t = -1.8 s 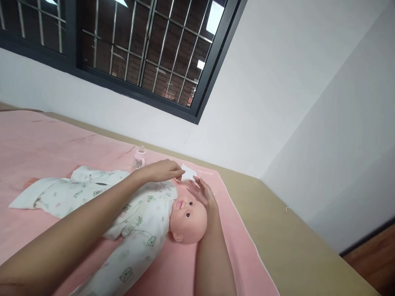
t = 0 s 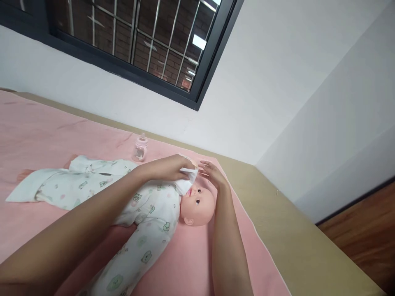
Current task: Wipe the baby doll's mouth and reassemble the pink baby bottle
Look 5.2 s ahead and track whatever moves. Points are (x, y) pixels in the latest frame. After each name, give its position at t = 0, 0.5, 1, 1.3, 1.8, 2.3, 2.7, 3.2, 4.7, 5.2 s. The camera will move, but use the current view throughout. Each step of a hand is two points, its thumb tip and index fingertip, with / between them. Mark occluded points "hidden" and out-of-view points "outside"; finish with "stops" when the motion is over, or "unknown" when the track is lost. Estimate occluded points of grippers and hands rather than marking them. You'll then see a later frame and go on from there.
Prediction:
white tissue: (186, 179) (187, 181) (184, 184) (182, 188) (184, 194) (188, 183) (184, 183) (183, 186) (187, 185) (186, 195)
left hand: (188, 175)/(183, 178) (178, 177)/(192, 183) (173, 178)/(189, 188) (175, 182)/(189, 194) (175, 185)/(190, 202) (176, 177)/(192, 188) (178, 179)/(187, 186) (174, 181)/(183, 191) (180, 183)/(191, 191) (179, 189)/(189, 201)
right hand: (200, 165)/(201, 162) (199, 174)/(199, 173) stops

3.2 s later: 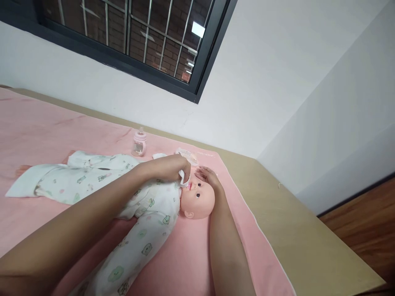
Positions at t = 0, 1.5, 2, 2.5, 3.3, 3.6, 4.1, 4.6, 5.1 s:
white tissue: (183, 179) (187, 179) (186, 189) (187, 158) (185, 146) (202, 151) (199, 161) (193, 142) (189, 153)
left hand: (174, 175)/(183, 184) (180, 177)/(191, 185) (179, 183)/(189, 195) (172, 158)/(181, 163) (165, 141)/(166, 138) (153, 133)/(152, 132) (145, 132)/(145, 135) (141, 130)/(141, 135) (141, 131)/(142, 134)
right hand: (199, 168)/(200, 167) (199, 169)/(200, 167) (199, 169)/(200, 167) (205, 155)/(205, 149) (197, 146)/(199, 135) (211, 149)/(217, 144) (206, 156)/(207, 156) (201, 144)/(200, 141) (197, 153)/(195, 150)

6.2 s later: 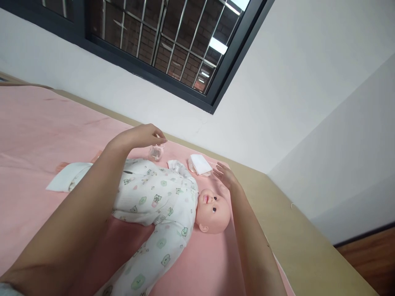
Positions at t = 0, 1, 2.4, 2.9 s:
pink baby bottle: (156, 151) (156, 151) (176, 146) (205, 161)
clear bottle cap: hidden (230, 184) (237, 183) (255, 157)
left hand: (166, 142)/(164, 143) (166, 134)/(153, 123) (177, 149)/(172, 129) (201, 170)/(206, 143)
right hand: (217, 166)/(217, 162) (224, 180)/(226, 179) (229, 174)/(232, 176) (239, 152)/(241, 136)

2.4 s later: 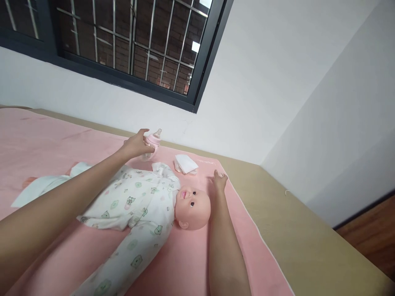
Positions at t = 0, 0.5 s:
pink baby bottle: (151, 146) (172, 155)
clear bottle cap: (221, 175) (200, 139)
left hand: (154, 149)/(149, 130) (172, 165)/(177, 139)
right hand: (215, 168)/(220, 170) (198, 140)/(205, 126)

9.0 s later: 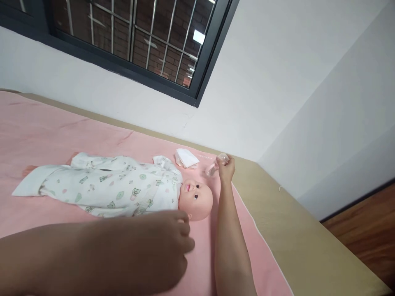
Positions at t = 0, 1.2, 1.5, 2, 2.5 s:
clear bottle cap: (223, 160) (186, 143) (185, 147) stops
right hand: (218, 157)/(226, 154) (176, 143)/(184, 129) (177, 145)/(181, 136) (177, 147)/(181, 136) (183, 144)/(187, 134)

